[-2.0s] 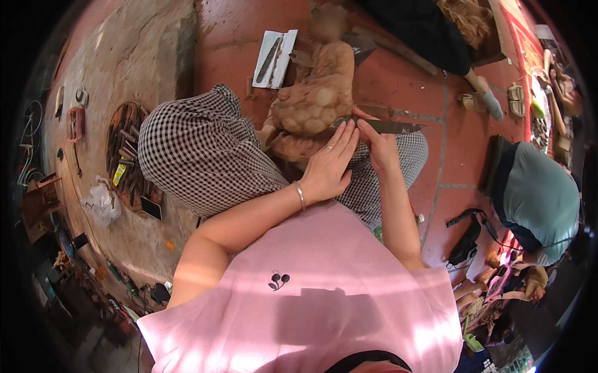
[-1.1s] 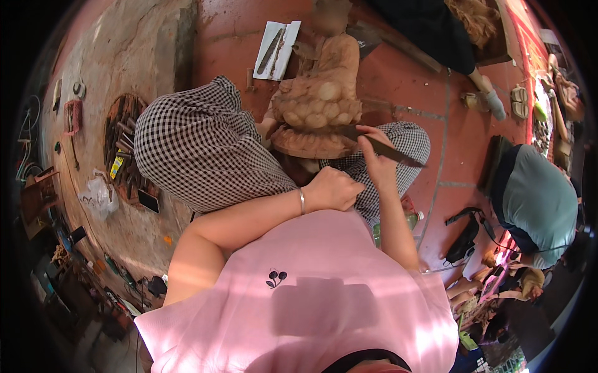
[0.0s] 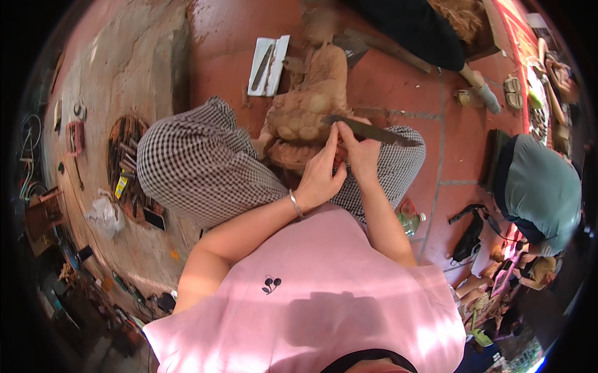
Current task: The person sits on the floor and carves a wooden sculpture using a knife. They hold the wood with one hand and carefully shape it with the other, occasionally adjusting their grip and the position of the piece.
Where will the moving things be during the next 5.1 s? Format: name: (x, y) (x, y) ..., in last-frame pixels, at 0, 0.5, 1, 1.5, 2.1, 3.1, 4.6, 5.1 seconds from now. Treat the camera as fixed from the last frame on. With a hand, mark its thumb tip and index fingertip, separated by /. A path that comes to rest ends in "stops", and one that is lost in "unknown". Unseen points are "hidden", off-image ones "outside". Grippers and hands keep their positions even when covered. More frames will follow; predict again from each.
flat steel carving knife: (372, 131) (368, 126) (366, 126) (361, 125) (364, 126) (371, 140) (365, 120) (372, 143)
right hand: (341, 124)/(345, 122) (341, 124)/(340, 119) (341, 126)/(340, 119) (337, 121)/(336, 116) (340, 125)/(338, 119) (351, 131)/(350, 124) (348, 119)/(345, 116) (347, 134)/(349, 133)

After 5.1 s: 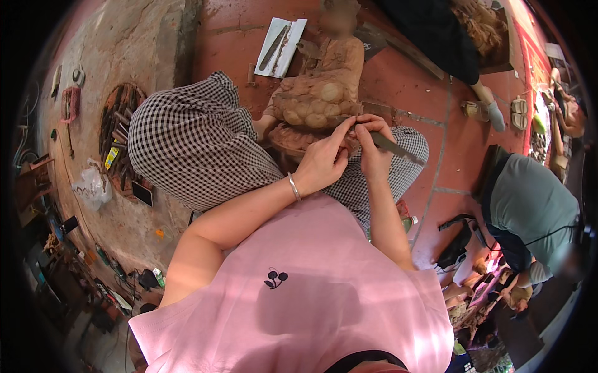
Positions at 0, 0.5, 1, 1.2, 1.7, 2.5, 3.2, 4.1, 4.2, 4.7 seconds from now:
flat steel carving knife: (381, 141) (367, 151) (363, 159) (361, 154) (367, 148) (378, 149) (368, 158) (377, 136) (374, 136) (378, 121)
right hand: (357, 128)/(359, 127) (342, 132)/(347, 131) (341, 134)/(346, 133) (341, 132)/(346, 131) (339, 130)/(345, 126) (353, 135)/(353, 134) (345, 134)/(347, 134) (357, 126)/(357, 121) (358, 127)/(359, 122) (362, 117)/(361, 113)

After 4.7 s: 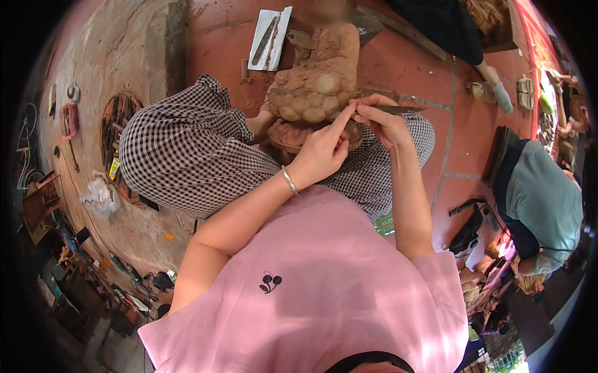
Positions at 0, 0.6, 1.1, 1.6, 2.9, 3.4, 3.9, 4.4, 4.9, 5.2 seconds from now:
flat steel carving knife: (379, 109) (373, 108) (379, 112) (378, 112) (380, 127) (387, 126) (399, 136) (386, 138) (373, 142) (371, 131)
wooden figure sculpture with lotus base: (320, 76) (320, 76) (320, 76) (320, 76) (320, 76) (320, 76) (332, 75) stops
left hand: (345, 144)/(350, 101) (344, 142)/(351, 98) (345, 144)/(351, 104) (345, 143)/(349, 104) (344, 144)/(353, 108) (342, 141)/(343, 107) (329, 102)/(302, 75) (326, 116)/(304, 74) (334, 119)/(306, 73) (331, 124)/(307, 73)
right hand: (362, 106)/(360, 102) (363, 104)/(359, 100) (363, 108)/(360, 104) (361, 107)/(359, 102) (358, 123)/(360, 117) (363, 116)/(366, 112) (384, 123)/(385, 122) (372, 123)/(373, 120) (344, 124)/(351, 127) (349, 118)/(353, 119)

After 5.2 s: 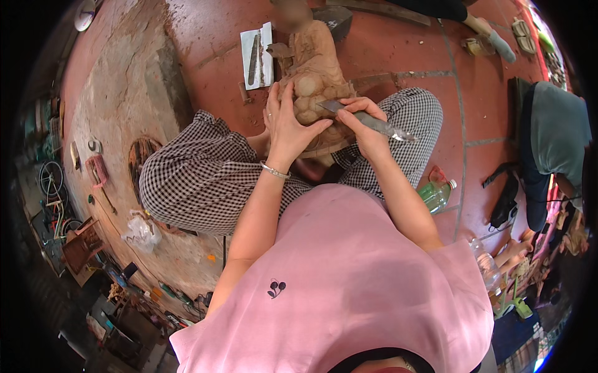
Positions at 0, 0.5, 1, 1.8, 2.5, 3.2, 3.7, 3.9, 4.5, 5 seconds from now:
flat steel carving knife: (366, 119) (370, 124) (361, 128) (361, 109) (356, 113) (363, 108) (358, 105) (356, 103) (354, 104) (367, 123)
wooden figure sculpture with lotus base: (316, 77) (312, 78) (302, 81) stops
left hand: (327, 123)/(289, 81) (311, 123)/(286, 84) (330, 147)/(324, 113) (331, 149)/(323, 110) (335, 149)/(325, 111) (335, 149)/(329, 112) (333, 149)/(324, 109) (333, 148)/(325, 108) (334, 150)/(323, 111) (333, 152)/(326, 115)
right hand: (341, 113)/(346, 113) (342, 122)/(347, 119) (332, 127)/(337, 124) (334, 107)/(340, 100) (332, 111)/(335, 102) (337, 110)/(343, 91) (333, 104)/(341, 88) (333, 101)/(340, 87) (330, 105)/(340, 87) (336, 118)/(341, 116)

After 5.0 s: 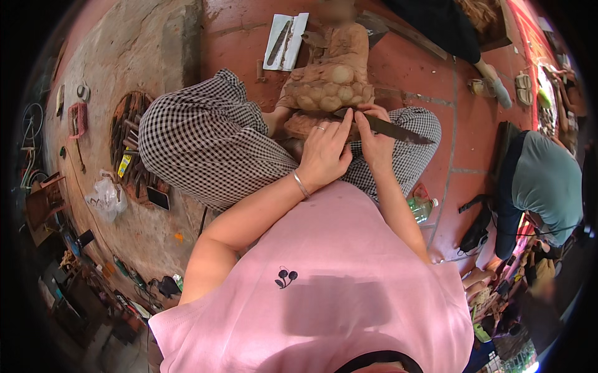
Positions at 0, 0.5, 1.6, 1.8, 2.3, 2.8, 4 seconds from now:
flat steel carving knife: (384, 127) (372, 138) (363, 141) (367, 144) (364, 144) (360, 144) (372, 138)
left hand: (345, 147)/(350, 109) (343, 144)/(344, 110) (339, 135)/(342, 109) (337, 139)/(342, 113) (338, 136)/(341, 109) (336, 132)/(339, 108) (338, 137)/(344, 112)
right hand: (356, 115)/(359, 115) (347, 124)/(354, 117) (340, 123)/(347, 122) (341, 126)/(348, 126) (340, 124)/(347, 122) (336, 125)/(343, 120) (346, 122)/(350, 122)

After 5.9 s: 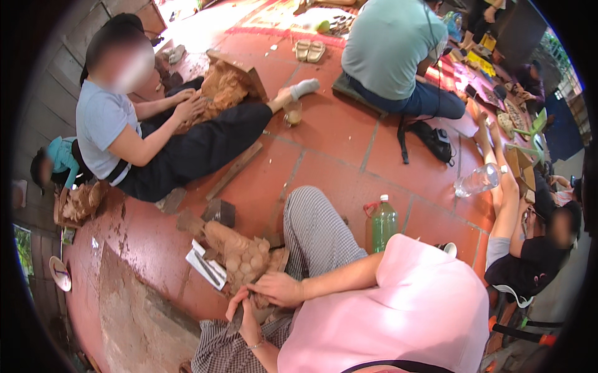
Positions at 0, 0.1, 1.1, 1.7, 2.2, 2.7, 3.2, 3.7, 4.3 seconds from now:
flat steel carving knife: (237, 315) (238, 313) (250, 312) (261, 314) (249, 313) (242, 297) (237, 297) (240, 278) (248, 267)
left hand: (245, 297)/(247, 294) (247, 298)/(248, 295) (256, 294)/(255, 291) (263, 296)/(263, 294) (256, 292)/(256, 291) (251, 285)/(250, 285) (246, 283)/(247, 283) (256, 265)/(254, 261) (262, 258)/(259, 251)
right hand: (268, 297)/(249, 284) (270, 298)/(251, 287) (268, 291)/(250, 279) (273, 291)/(253, 281) (269, 291)/(252, 277) (263, 289)/(249, 270) (261, 288)/(247, 275) (255, 270)/(250, 263) (256, 262)/(253, 253)

